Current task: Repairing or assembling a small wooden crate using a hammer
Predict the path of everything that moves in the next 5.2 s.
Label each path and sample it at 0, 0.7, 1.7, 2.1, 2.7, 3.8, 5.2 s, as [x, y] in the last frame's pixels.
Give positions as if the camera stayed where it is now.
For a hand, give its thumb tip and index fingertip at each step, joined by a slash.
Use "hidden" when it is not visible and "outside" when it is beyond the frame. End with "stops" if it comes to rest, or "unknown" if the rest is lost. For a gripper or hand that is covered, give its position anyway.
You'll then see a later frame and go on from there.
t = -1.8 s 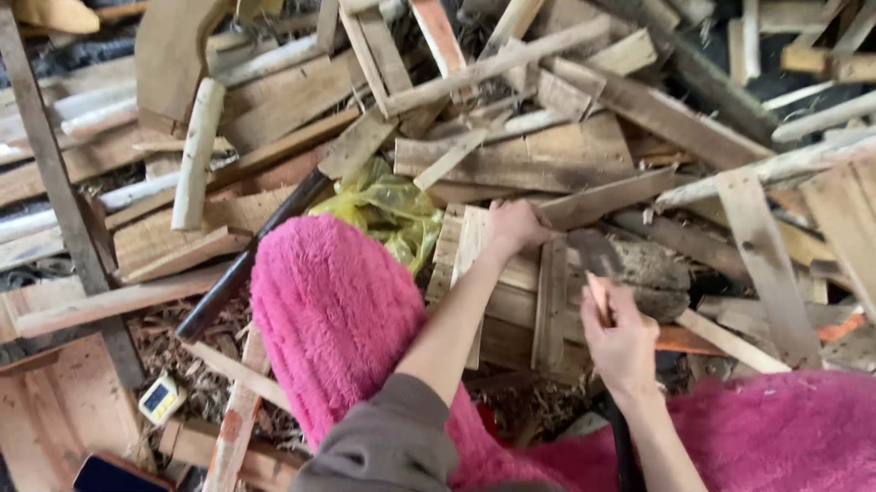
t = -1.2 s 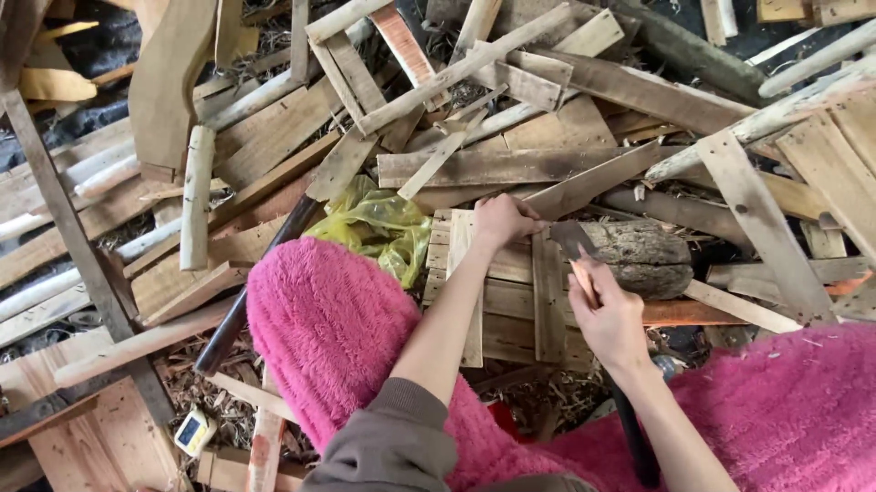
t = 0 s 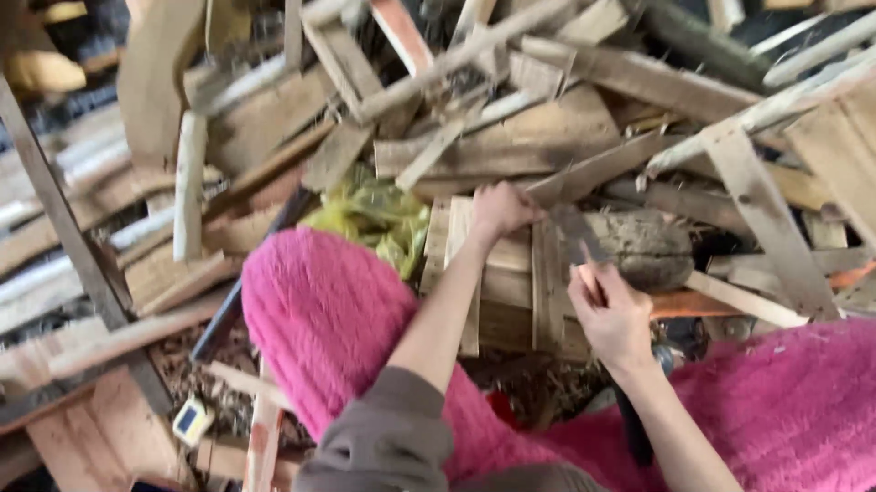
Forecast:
claw hammer with black grip: [589, 276] [590, 277] [604, 277] [591, 268] [571, 269] [639, 245] [623, 238]
small slatted wooden crate panel: [508, 280] [506, 275] [505, 276] [502, 269] [489, 272] [498, 260] [505, 281]
left hand: [543, 215]/[537, 213] [544, 212]/[538, 207] [546, 207]/[535, 204] [540, 202]/[533, 198] [519, 198]/[510, 201] [530, 227]/[524, 211] [535, 270]/[553, 224]
right hand: [574, 272]/[580, 286] [578, 267]/[574, 271] [596, 265]/[589, 248] [575, 269]/[585, 261] [558, 272]/[558, 253] [633, 249]/[646, 213] [610, 238]/[622, 209]

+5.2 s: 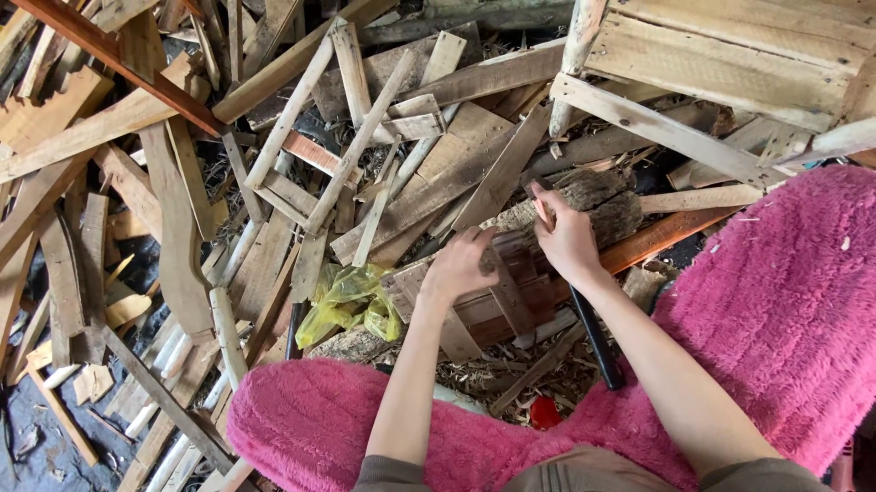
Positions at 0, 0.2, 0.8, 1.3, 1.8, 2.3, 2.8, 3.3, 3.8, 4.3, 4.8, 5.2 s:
claw hammer with black grip: [543, 213] [544, 211] [543, 207] [549, 202] [530, 239] [502, 258] [507, 260] [511, 255] [498, 256] [477, 244] [491, 235] [488, 245]
small slatted wooden crate panel: [479, 298] [480, 296] [479, 294] [479, 294] [485, 292] [486, 284] [480, 287] [492, 289] stops
left hand: [498, 277]/[493, 231] [496, 269]/[493, 223] [489, 256]/[473, 224] [481, 223]/[463, 226] [474, 218]/[466, 219] [469, 210]/[462, 207] [463, 215]/[456, 210] [480, 218]/[470, 220] [483, 223]/[474, 227] stops
right hand: [532, 219]/[527, 191] [533, 220]/[527, 191] [535, 218]/[530, 180] [547, 212]/[556, 176] [529, 245]/[520, 223] [505, 265]/[498, 244] [510, 269]/[501, 246] [515, 263]/[507, 248] [502, 266]/[490, 242] [484, 258]/[470, 231] [493, 245]/[481, 214] [492, 257]/[478, 231]

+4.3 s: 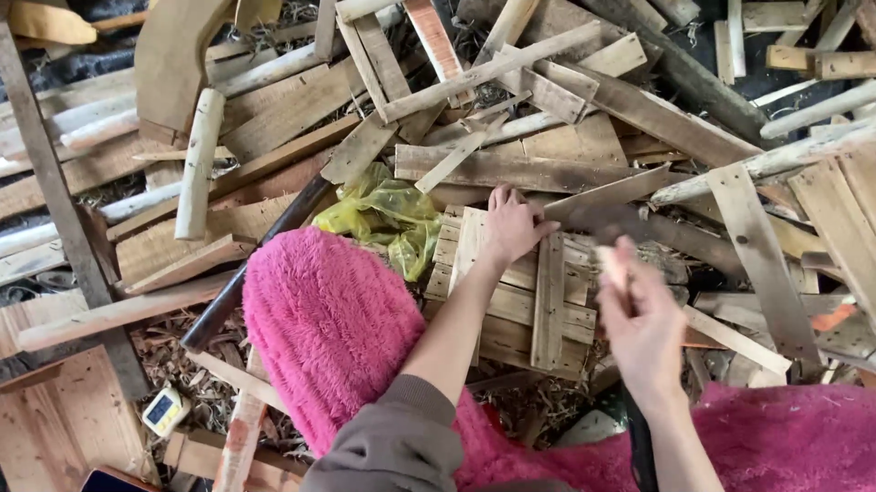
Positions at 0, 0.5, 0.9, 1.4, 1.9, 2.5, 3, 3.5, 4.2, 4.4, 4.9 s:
claw hammer with black grip: [612, 271] [623, 270] [624, 279] [617, 281] [653, 275] [684, 292] [710, 332] stops
small slatted wooden crate panel: [512, 291] [515, 292] [509, 295] [510, 286] [493, 288] [550, 276] [708, 296] [721, 322] [700, 298] [689, 297] [697, 278]
left hand: [558, 227]/[540, 223] [556, 228]/[541, 224] [552, 230]/[538, 225] [552, 220]/[536, 217] [537, 223]/[521, 217] [561, 264]/[547, 246] [629, 362]/[607, 358] [668, 413]/[673, 411] [652, 352]/[661, 324] [634, 349]/[654, 321] [677, 360]/[682, 292]
right hand: [608, 286]/[612, 253] [614, 278]/[627, 244] [615, 291]/[625, 261] [602, 287]/[606, 284] [641, 283]/[659, 249] [640, 292]/[658, 266] [813, 349]/[705, 271] [753, 359]/[718, 295] [707, 340]/[707, 292] [688, 334]/[711, 295] [702, 358]/[702, 308]

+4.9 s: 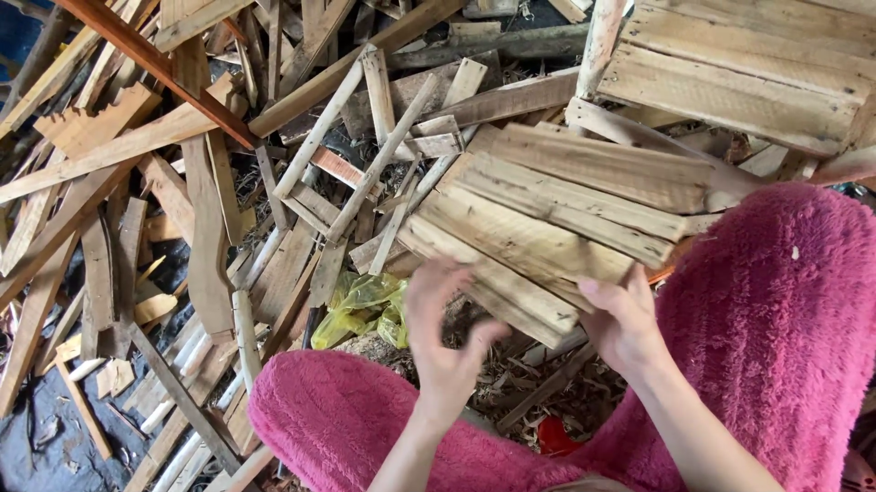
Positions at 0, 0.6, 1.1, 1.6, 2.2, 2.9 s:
small slatted wooden crate panel: [554, 225] [572, 200] [547, 175] [543, 179] [534, 179] [512, 218]
left hand: [511, 320]/[470, 270] [500, 322]/[513, 295] [500, 321]/[504, 302] [499, 316]/[500, 296] [494, 314]/[496, 294] [496, 293]/[488, 280]
right hand: [589, 292]/[600, 239] [600, 313]/[597, 279] [581, 318]/[581, 277] [560, 323]/[560, 289] [547, 320]/[551, 281] [513, 291]/[526, 255]

